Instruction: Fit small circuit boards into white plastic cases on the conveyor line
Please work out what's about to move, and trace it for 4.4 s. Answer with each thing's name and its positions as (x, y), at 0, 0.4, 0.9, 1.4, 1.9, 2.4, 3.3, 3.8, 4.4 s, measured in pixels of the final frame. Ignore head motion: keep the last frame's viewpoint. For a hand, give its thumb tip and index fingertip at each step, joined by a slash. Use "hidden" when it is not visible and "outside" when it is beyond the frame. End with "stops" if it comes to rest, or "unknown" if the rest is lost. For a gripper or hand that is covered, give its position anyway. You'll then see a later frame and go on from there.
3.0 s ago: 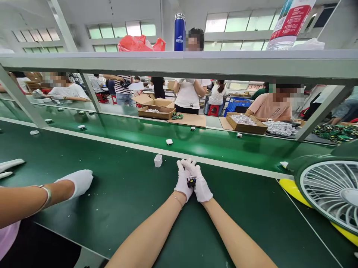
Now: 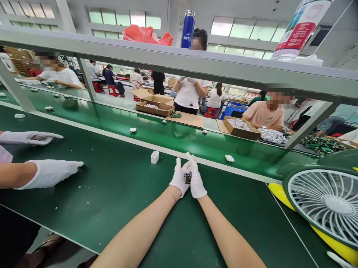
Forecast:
small circuit board with white plastic base: (187, 178) (189, 178) (190, 178) (191, 178) (182, 171) (201, 174) (200, 178) (200, 179) (195, 175)
right hand: (194, 164)/(189, 155) (197, 164)/(195, 152) unknown

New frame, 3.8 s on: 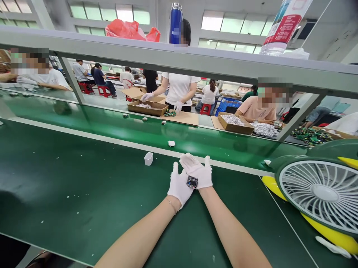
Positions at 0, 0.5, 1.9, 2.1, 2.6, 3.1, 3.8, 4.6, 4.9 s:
small circuit board with white plastic base: (192, 182) (186, 178) (202, 145) stops
small circuit board with white plastic base: (267, 162) (267, 162) hidden (204, 160) (211, 197) (217, 195) (205, 196) (204, 199) (207, 191)
left hand: (177, 164)/(192, 162) (172, 161)/(187, 159) (177, 163)/(188, 161) (182, 163)/(195, 163) (203, 174)/(219, 185) unknown
right hand: (208, 156)/(188, 156) (194, 158)/(182, 160) (231, 153)/(231, 148) (202, 165)/(202, 148) (217, 177)/(211, 168) (215, 182)/(209, 170) (203, 200)/(196, 186) (201, 204)/(194, 192) (204, 196)/(200, 182)

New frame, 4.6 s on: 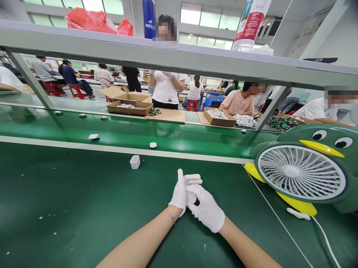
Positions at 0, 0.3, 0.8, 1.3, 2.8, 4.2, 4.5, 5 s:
small circuit board with white plastic base: (191, 197) (193, 189) (196, 185) (203, 186) (196, 190) (194, 191) (203, 202) (201, 200)
left hand: (182, 170)/(199, 176) (183, 169)/(200, 170) (194, 175)/(204, 174) (200, 181)/(207, 177) (194, 176)/(200, 176) (196, 176)/(205, 177) (204, 185)/(208, 197) (194, 179)/(210, 189)
right hand: (191, 201)/(183, 191) (193, 193)/(188, 180) (194, 187)/(196, 167) (225, 175)/(217, 160) (196, 181)/(194, 166) (206, 180)/(200, 168) (208, 178)/(202, 167) (206, 175)/(199, 168)

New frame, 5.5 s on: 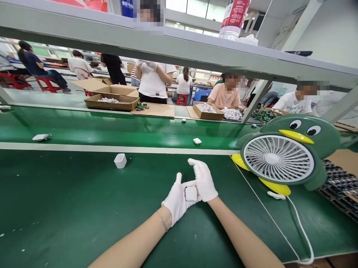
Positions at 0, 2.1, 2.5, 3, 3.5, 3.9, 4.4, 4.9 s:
small circuit board with white plastic base: (191, 194) hidden hidden (173, 186) (171, 184) (169, 182) (166, 176) (156, 181)
left hand: (183, 173)/(201, 181) (174, 174)/(184, 166) (172, 170)/(179, 162) (175, 171)/(182, 171) (173, 175)/(184, 169) (159, 162)/(177, 159) (152, 165)/(165, 156) (152, 167)/(162, 158)

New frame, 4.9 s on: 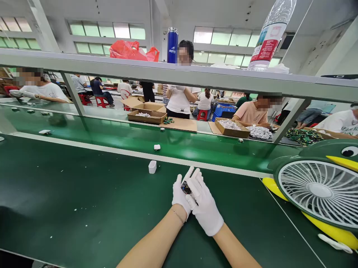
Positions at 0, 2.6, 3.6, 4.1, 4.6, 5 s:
small circuit board with white plastic base: (186, 188) (197, 197) (202, 202) (208, 200) (205, 188) (201, 187)
left hand: (183, 174)/(191, 167) (198, 180)/(210, 176) (201, 181)/(213, 180) (201, 181)/(216, 182) (196, 178)/(205, 169) (194, 179)/(199, 172)
right hand: (190, 196)/(189, 180) (199, 190)/(196, 175) unknown

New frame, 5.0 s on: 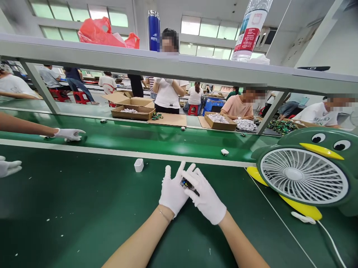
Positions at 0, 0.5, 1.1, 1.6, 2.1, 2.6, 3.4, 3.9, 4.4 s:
small circuit board with white plastic base: (187, 184) (184, 191) (198, 178) (209, 188) (204, 182) (209, 196) (195, 175) stops
left hand: (179, 176)/(185, 169) (173, 168)/(188, 166) (195, 176)/(199, 174) (207, 186)/(211, 183) (205, 183)/(204, 179) (211, 199)/(214, 193) (189, 170)/(196, 172) (194, 173)/(198, 174) (195, 174)/(199, 176)
right hand: (189, 190)/(182, 172) (188, 197)/(179, 177) (211, 170)/(204, 161) (217, 169)/(200, 187) (232, 165)/(207, 158) (217, 169)/(194, 170) (200, 177)/(196, 166) stops

